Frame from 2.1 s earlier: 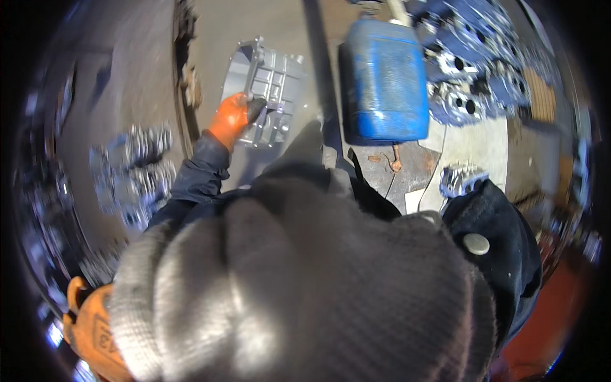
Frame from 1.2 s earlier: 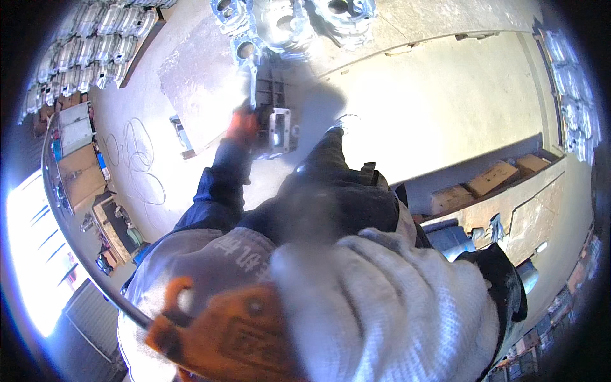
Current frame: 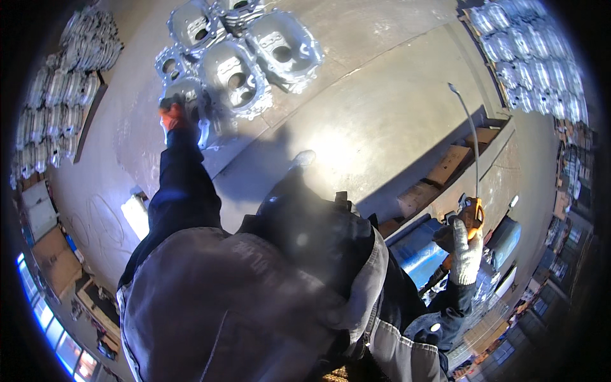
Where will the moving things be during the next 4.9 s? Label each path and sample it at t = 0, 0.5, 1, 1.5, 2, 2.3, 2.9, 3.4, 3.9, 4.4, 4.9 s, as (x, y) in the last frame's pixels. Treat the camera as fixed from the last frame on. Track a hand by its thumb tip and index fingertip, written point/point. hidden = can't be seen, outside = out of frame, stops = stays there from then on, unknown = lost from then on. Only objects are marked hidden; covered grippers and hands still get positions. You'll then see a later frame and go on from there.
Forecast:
silver cast metal engine housing: (191, 110) (207, 143) hidden hidden hidden hidden hidden hidden hidden hidden hidden
silver cast metal engine housing: (374, 322) (374, 322) (374, 322) (374, 322) (374, 322) (373, 305) (401, 309) (419, 279) stops
orange air blow gun with long nozzle: (471, 218) (371, 294) (314, 322) (270, 291) (271, 260) (280, 270) (338, 332) (380, 332) (380, 325) (336, 322) (346, 322)
left hand: (174, 98)/(173, 91) (370, 151)/(370, 146) (411, 290)/(419, 279) (382, 324)/(394, 326) (370, 323)/(375, 323) (370, 305)/(372, 303) (409, 305)/(412, 305) (413, 276)/(416, 276) (410, 274)/(421, 277) (411, 281)/(424, 284) (415, 275)/(426, 280)
right hand: (457, 224)/(452, 223) (370, 299)/(367, 289) (310, 325)/(317, 315) (269, 297)/(275, 284) (268, 268)/(276, 251) (273, 280)/(282, 264) (341, 336)/(339, 323) (381, 337)/(380, 324) (377, 331)/(374, 321) (335, 329)/(340, 317) (342, 329)/(352, 321)

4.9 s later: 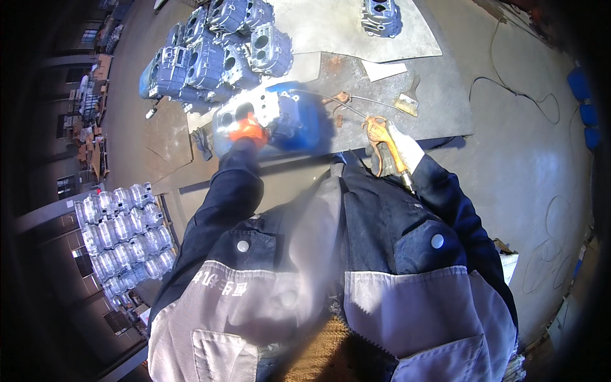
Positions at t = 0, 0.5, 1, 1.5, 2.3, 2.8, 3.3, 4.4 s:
orange air blow gun with long nozzle: (379, 133) (371, 130) (380, 131) (375, 141) (359, 117) (368, 128) (361, 121) (364, 117)
left hand: (265, 131)/(250, 115) (263, 132)/(248, 113) (268, 132)/(248, 112) (273, 114)/(259, 111) (250, 160)/(247, 134) (249, 150)/(247, 143) stops
right hand: (390, 122)/(369, 125) (382, 121)/(365, 126) (390, 121)/(371, 127) (391, 130)/(373, 135) (365, 114)/(359, 128) (374, 120)/(361, 123) (367, 111)/(352, 114) (372, 107)/(359, 114)

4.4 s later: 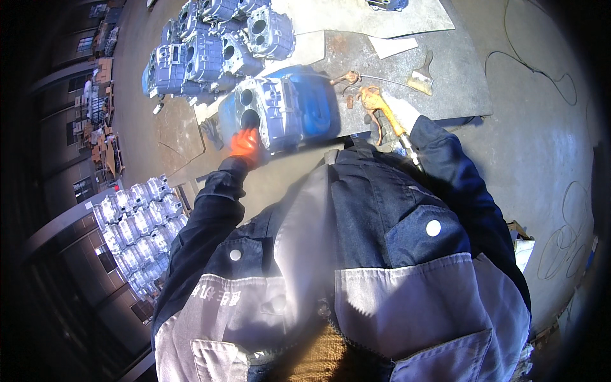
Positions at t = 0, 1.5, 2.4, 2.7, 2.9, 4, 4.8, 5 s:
orange air blow gun with long nozzle: (374, 101) (375, 106) (375, 118) (380, 116) (379, 116) (384, 123) (378, 125) (381, 115)
right hand: (382, 90)/(368, 97) (378, 98)/(366, 103) (377, 114)/(369, 121) (386, 105)/(372, 110) (385, 110)/(371, 112) (388, 118)/(374, 121) (387, 117)/(373, 120) (385, 106)/(369, 116)

